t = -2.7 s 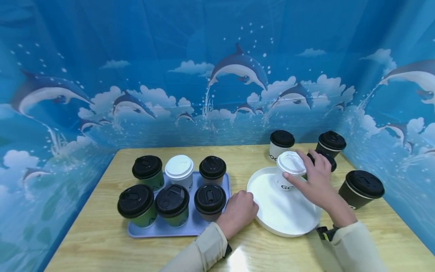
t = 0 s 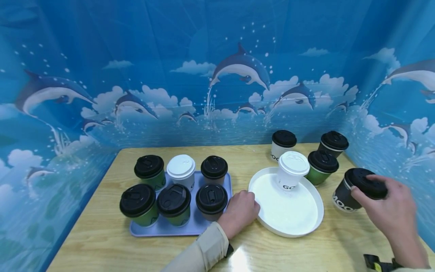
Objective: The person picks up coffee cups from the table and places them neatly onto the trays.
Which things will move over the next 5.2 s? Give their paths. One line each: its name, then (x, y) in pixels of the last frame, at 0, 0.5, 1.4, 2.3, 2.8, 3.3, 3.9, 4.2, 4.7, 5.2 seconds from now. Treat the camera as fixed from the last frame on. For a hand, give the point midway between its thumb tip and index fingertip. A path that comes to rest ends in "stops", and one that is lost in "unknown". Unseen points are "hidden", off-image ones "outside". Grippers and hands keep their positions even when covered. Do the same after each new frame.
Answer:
dark gray coffee cup with black lid: (358, 190) (351, 190) (332, 194) (315, 197) (306, 196) (297, 196) (291, 194) (288, 193) (277, 190) (270, 186)
right hand: (363, 184) (358, 186) (337, 191) (319, 195) (309, 195) (300, 195) (292, 192) (290, 192) (279, 190) (272, 185)

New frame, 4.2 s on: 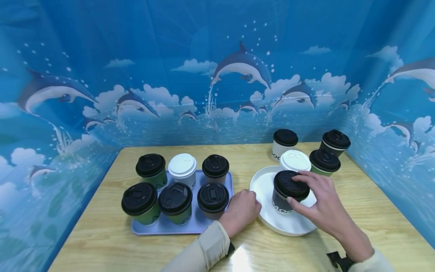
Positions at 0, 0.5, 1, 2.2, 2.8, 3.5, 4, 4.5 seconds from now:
dark gray coffee cup with black lid: (289, 192) (278, 189) (271, 185) (267, 179) stops
right hand: (291, 191) (280, 189) (273, 184) (268, 178) (269, 176) (271, 179) (326, 155) (319, 161)

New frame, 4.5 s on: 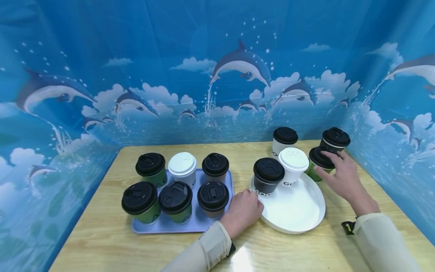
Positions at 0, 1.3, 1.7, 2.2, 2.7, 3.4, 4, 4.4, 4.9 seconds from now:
green coffee cup with black lid: (319, 163) (333, 160) (334, 162) (330, 163) (329, 165) (325, 169) (323, 175) (317, 180) (317, 184)
right hand: (319, 159) (333, 155) (336, 157) (332, 159) (331, 161) (327, 164) (325, 170) (318, 176) (318, 180)

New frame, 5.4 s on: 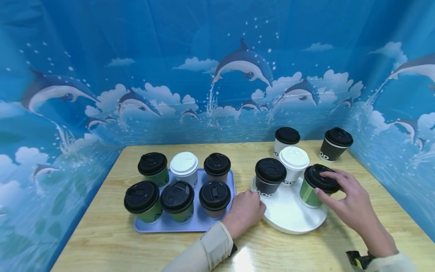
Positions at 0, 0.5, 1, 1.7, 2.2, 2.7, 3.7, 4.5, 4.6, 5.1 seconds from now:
dark gray coffee cup with black lid: (270, 177) (270, 177) (270, 177) (270, 177) (270, 184) (272, 189) stops
green coffee cup with black lid: (317, 185) (317, 183) (316, 183) (317, 182) (310, 175) (306, 172) stops
black coffee cup with white lettering: (335, 144) (335, 144) (335, 144) (335, 144) (335, 144) (335, 144) (334, 145) (337, 151) (340, 153) (348, 167)
white coffee cup with white lid: (292, 165) (292, 165) (292, 165) (292, 165) (282, 162) (277, 162) stops
left hand: (257, 207) (257, 207) (257, 207) (259, 207) (270, 221) (274, 230) stops
right hand: (319, 182) (318, 179) (319, 181) (343, 164) (348, 151) (340, 140) (337, 143) (342, 144) (344, 146) (356, 159)

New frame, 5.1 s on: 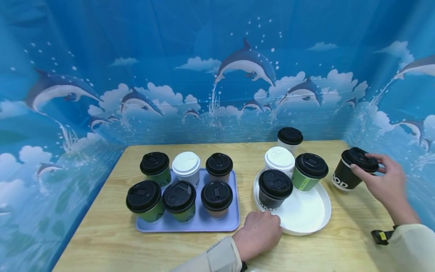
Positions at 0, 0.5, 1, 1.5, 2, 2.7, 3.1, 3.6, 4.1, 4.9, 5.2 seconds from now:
dark gray coffee cup with black lid: (275, 190) (275, 190) (275, 190) (275, 190) (275, 190) (275, 190) (275, 190) (275, 190) (275, 190) (280, 197) (282, 198)
green coffee cup with black lid: (309, 172) (309, 172) (309, 172) (309, 172) (309, 172) (309, 172) (309, 172) (309, 172) (309, 172) (296, 163) (297, 164)
black coffee cup with white lettering: (353, 168) (362, 175) (362, 185) (350, 188) (333, 193) (324, 199) (323, 198) (324, 197) (324, 198) (319, 186) (322, 185)
white coffee cup with white lid: (279, 163) (279, 163) (279, 163) (279, 163) (279, 163) (279, 163) (279, 163) (279, 163) (279, 163) (271, 168) (271, 169)
left hand: (275, 231) (275, 230) (275, 230) (275, 231) (275, 230) (275, 230) (275, 230) (275, 229) (273, 228) (281, 234) (283, 235)
right hand: (360, 160) (372, 170) (372, 177) (360, 181) (340, 188) (329, 196) (328, 195) (329, 196) (337, 188) (296, 132) (292, 139)

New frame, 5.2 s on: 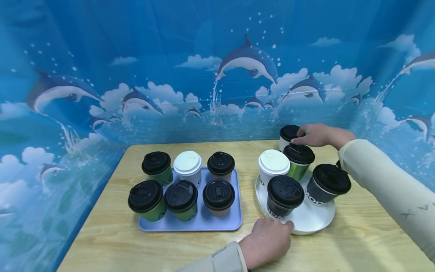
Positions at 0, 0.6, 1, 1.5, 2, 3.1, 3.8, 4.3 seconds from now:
white coffee cup with black lid: (289, 138) (289, 138) (290, 139) (291, 140) (291, 136) (343, 142) (340, 195) (324, 205)
left hand: (286, 235) (278, 232) (285, 234) (282, 237) (274, 231) stops
right hand: (295, 137) (292, 126) (285, 132) (286, 135) (288, 125) (358, 129) (345, 186) (325, 197)

